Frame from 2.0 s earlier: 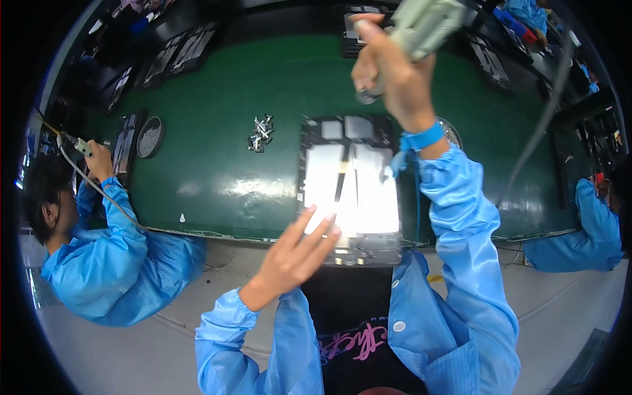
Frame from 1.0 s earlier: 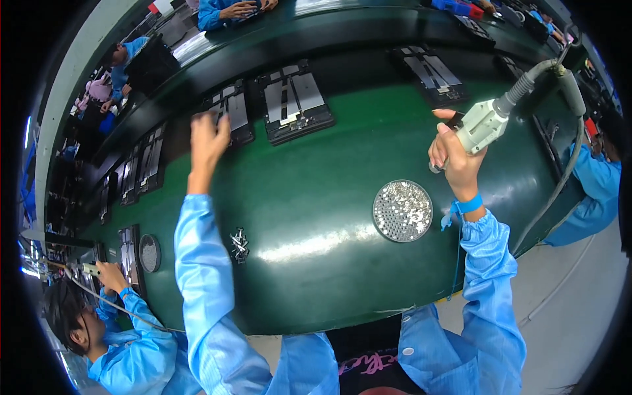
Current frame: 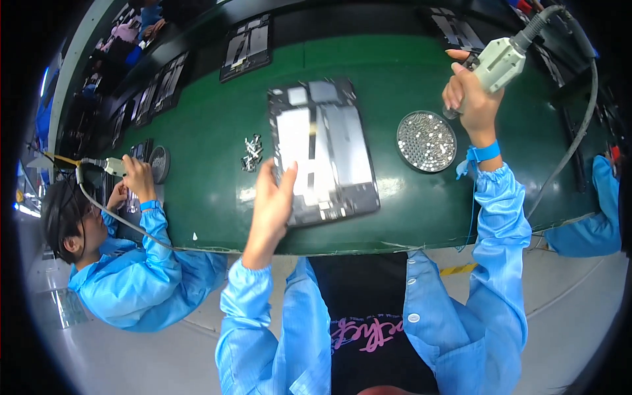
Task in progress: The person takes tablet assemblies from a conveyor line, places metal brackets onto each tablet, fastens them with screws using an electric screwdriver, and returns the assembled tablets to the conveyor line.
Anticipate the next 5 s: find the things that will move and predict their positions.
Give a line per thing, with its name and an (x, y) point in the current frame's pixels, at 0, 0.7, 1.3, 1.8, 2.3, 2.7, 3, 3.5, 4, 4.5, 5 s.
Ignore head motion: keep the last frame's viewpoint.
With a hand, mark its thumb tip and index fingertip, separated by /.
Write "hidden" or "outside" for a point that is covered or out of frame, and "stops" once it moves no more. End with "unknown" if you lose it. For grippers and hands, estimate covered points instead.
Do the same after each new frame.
pale green electric screwdriver: (494, 69) (468, 83) (474, 112) (469, 112) (463, 111) (477, 114) (500, 117) (499, 107) (315, 32) (278, 54) (281, 53)
black and silver tablet assembly: (322, 153) (339, 179) (339, 179) (339, 179) (339, 179) (339, 179) (339, 179) (339, 179) (345, 182) stops
small metal bracket: hidden (253, 143) (242, 129) (216, 107) (218, 106) (251, 99) (293, 114) (295, 113) (298, 121) stops
left hand: (295, 163)/(288, 157) (254, 141)/(252, 137) (238, 131)/(241, 127) (215, 117)/(214, 108) (212, 114)/(212, 106) (237, 111)/(238, 106) (289, 116)/(290, 112) (290, 114)/(294, 113) (290, 121)/(298, 119) stops
right hand: (457, 65)/(450, 54) (422, 92)/(416, 88) (428, 120)/(424, 117) (426, 120)/(425, 122) (421, 124)/(422, 127) (429, 120)/(422, 107) (459, 113)/(444, 94) (456, 105)/(441, 90) (275, 61)/(276, 70) (249, 82)/(253, 85) (254, 79)/(258, 83)

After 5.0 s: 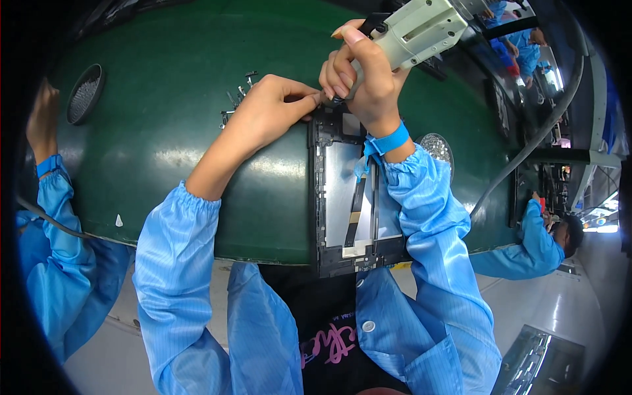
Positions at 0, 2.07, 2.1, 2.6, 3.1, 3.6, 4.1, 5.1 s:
pale green electric screwdriver: (415, 35) (511, 138) (510, 141) (501, 143) (508, 146) (516, 155) (503, 171) (490, 162)
black and silver tablet assembly: (357, 193) outside outside outside stops
black and silver tablet assembly: (499, 119) (499, 119) (499, 119) (410, 18) (433, 44) (367, 175) stops
small metal bracket: hidden hidden hidden hidden hidden hidden (229, 71) (228, 15)
left hand: (320, 100)/(318, 99) (298, 30)/outside (296, 25)/outside (376, 24)/(336, 8) (381, 4)/(363, 19) (289, 97)/(263, 119) (232, 59)/(229, 54) (221, 28)/(217, 16)
right hand: (352, 32)/(337, 37) (493, 121)/(491, 113) (491, 125)/(489, 116) (484, 127)/(480, 117) (489, 133)/(488, 124) (494, 141)/(490, 129) (476, 163)/(470, 161) (464, 162)/(460, 161)

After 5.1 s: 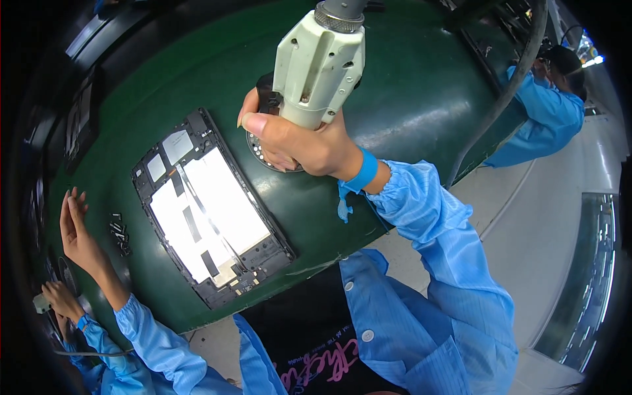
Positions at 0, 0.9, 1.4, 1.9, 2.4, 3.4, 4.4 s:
pale green electric screwdriver: (316, 71) (290, 78) (270, 80) (260, 82) (255, 84) (361, 58) (80, 127)
black and silver tablet assembly: (210, 209) (210, 209) (210, 209) (210, 209) (210, 209) (210, 209) (215, 235)
small metal bracket: (71, 190) (72, 191) (72, 194) (72, 195) (73, 193) (139, 161) (157, 174)
left hand: (73, 205)/(70, 193) (75, 204)/(73, 193) (75, 207)/(72, 196) (75, 209)/(72, 197) (76, 208)/(73, 196) (131, 169)/(135, 163) (151, 187)/(159, 173)
right hand: (249, 126)/(252, 126) (241, 137)/(238, 127) (237, 138)/(237, 127) (236, 147)/(231, 132) (237, 153)/(231, 132) (286, 91)/(265, 79) (74, 172)/(85, 171)

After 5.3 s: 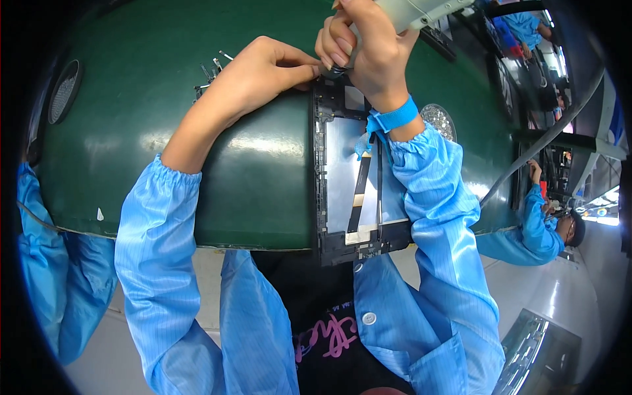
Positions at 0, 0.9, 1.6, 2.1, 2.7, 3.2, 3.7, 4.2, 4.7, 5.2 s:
pale green electric screwdriver: (415, 12) outside (535, 107) (509, 114) (508, 113) (519, 121) (520, 134) (514, 148) stops
black and silver tablet assembly: (363, 173) (362, 169) outside stops
black and silver tablet assembly: (439, 38) (439, 38) (439, 38) outside outside (348, 125) (355, 130) stops
small metal bracket: hidden hidden hidden hidden hidden hidden hidden (225, 2) (239, 2) (241, 0)
left hand: (316, 73)/(318, 70) (346, 254)/(335, 212) outside outside outside (328, 144)/(304, 111) (239, 65)/(208, 66) (224, 9)/(218, 4) (229, 8)/outside (228, 11)/outside
right hand: outside/(338, 1) outside (515, 85)/(511, 84) (490, 99)/(489, 96) (490, 102)/(490, 98) (495, 104)/(493, 97) (494, 125)/(488, 119) (485, 139)/(481, 135) stops

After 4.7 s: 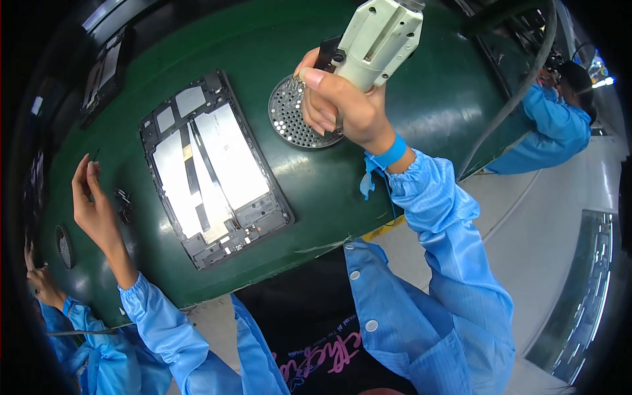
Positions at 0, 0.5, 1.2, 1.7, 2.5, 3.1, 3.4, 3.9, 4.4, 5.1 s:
pale green electric screwdriver: (377, 45) (375, 48) (402, 42) (394, 48) (127, 14) (110, 51) (111, 53) (110, 80) (105, 86) outside
black and silver tablet assembly: (214, 171) (214, 171) (214, 171) (214, 171) (221, 170) (217, 173) (218, 173) (220, 175) (192, 184) (143, 80)
small metal bracket: (96, 156) (96, 153) (135, 115) (152, 113) (160, 120) (155, 121) (154, 118) (156, 120) hidden hidden
left hand: (92, 169)/(90, 157) (94, 169)/(92, 158) (126, 128)/(129, 119) (147, 119)/(152, 113) (150, 126)/(160, 121) (147, 129)/(156, 121) (147, 128)/(156, 120) (147, 128)/(157, 121) (125, 153)/(125, 147) (163, 144)/(134, 121)
right hand: (306, 77)/(305, 76) (304, 82)/(302, 82) (328, 64)/(311, 48) (325, 70)/(309, 55) (99, 65)/(102, 70) (92, 88)/(94, 90) (94, 88)/(95, 90) (86, 95)/(95, 105) (81, 107)/(93, 115) outside

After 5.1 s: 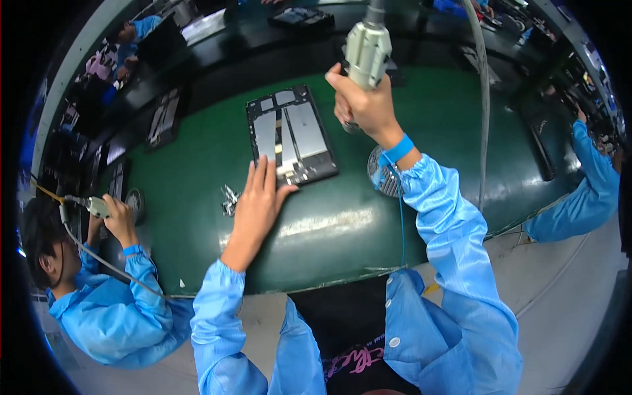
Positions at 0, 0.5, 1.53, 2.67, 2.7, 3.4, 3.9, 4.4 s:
pale green electric screwdriver: (366, 57) (444, 92) (450, 140) (441, 143) (440, 143) (439, 140) (445, 136) (451, 135)
black and silver tablet assembly: (290, 136) (266, 78) (312, 96) stops
black and silver tablet assembly: (427, 62) (427, 62) (427, 62) (427, 62) (427, 62) (427, 62) (427, 62) (287, 66)
left hand: (295, 189)/(271, 163) (260, 108)/(247, 92) (305, 160)/(305, 151) stops
right hand: (332, 77)/(333, 82) (410, 99)/(410, 99) (405, 159)/(399, 151) (399, 163)/(396, 154) (399, 163)/(395, 155) (395, 165)/(395, 160) (401, 154)/(394, 138) (410, 144)/(409, 129)

